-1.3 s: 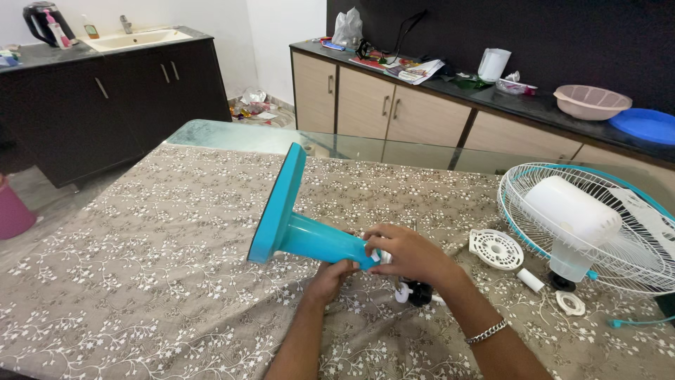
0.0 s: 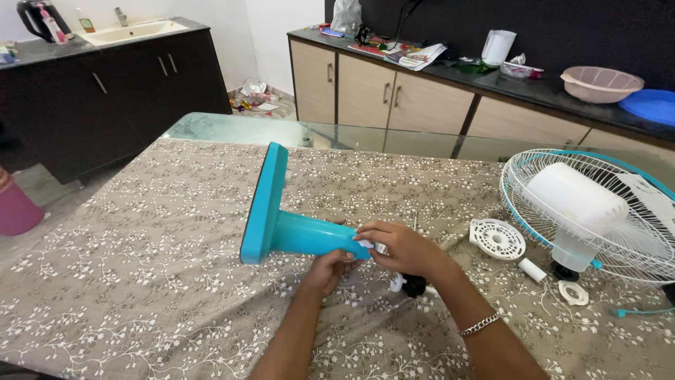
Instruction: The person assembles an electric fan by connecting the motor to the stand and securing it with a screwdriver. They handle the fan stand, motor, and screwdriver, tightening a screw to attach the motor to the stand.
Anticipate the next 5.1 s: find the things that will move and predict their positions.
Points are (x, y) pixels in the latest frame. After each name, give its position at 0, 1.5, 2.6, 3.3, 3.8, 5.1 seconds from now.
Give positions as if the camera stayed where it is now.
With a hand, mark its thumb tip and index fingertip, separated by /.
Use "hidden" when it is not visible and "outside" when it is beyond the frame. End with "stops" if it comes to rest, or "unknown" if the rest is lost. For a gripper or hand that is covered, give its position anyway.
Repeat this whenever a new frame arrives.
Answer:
metal fan motor: (412, 281) (412, 260) (418, 223) (410, 260) (395, 270) (395, 270)
green-handled screwdriver: hidden hidden hidden (453, 268) (451, 261) (378, 234)
left hand: (347, 252)/(343, 225) (348, 244)/(344, 220) (340, 214)/(351, 215) (336, 229)/(327, 215) (338, 229)/(336, 217) (333, 233)/(335, 221)
right hand: (367, 255)/(357, 240) (416, 209)/(421, 212) (434, 214)/(428, 207) (407, 305)/(399, 303) (446, 269)/(453, 262) (378, 238)/(378, 230)

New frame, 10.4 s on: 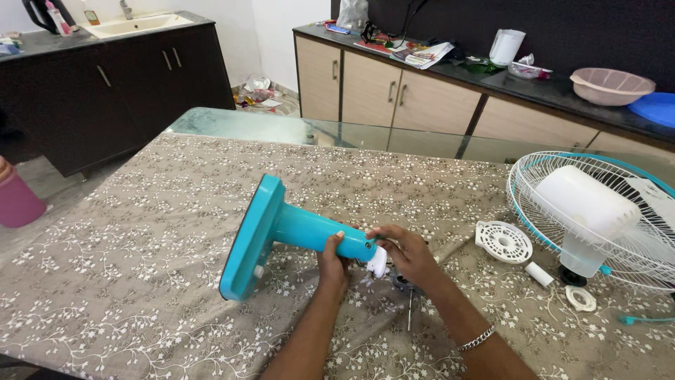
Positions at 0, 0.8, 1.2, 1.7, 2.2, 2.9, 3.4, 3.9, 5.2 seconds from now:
right hand: (381, 243)/(376, 227) (379, 244)/(379, 214) (380, 240)/(379, 219) (384, 240)/(385, 216) (391, 237)/(385, 218) (376, 237)/(377, 220) (387, 240)/(381, 212) (382, 234)/(378, 223) (385, 238)/(386, 213)

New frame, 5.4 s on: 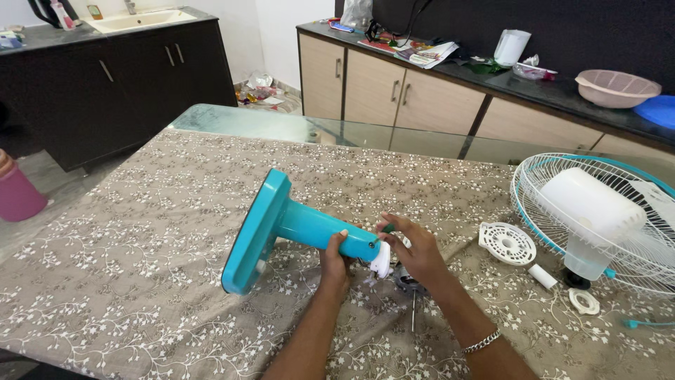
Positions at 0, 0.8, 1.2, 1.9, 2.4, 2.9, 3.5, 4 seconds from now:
metal fan motor: (407, 279) (407, 279) (407, 279) (407, 279) (407, 279) (421, 273) (430, 272) (429, 259)
green-handled screwdriver: (386, 230) (384, 231) (385, 230) (476, 252) (476, 257) (476, 262) stops
left hand: (343, 233)/(343, 225) (343, 231)/(339, 224) (343, 232)/(340, 223) (340, 229)/(332, 225) (338, 224)/(331, 223) (340, 223)/(326, 224) (339, 223)/(322, 233) (339, 221)/(335, 227)
right hand: (386, 238)/(385, 211) (382, 239)/(380, 223) (380, 235)/(381, 221) (464, 255)/(461, 248) (436, 290)/(439, 258) (403, 306)/(416, 254) (406, 289)/(426, 246) (405, 277)/(422, 227)

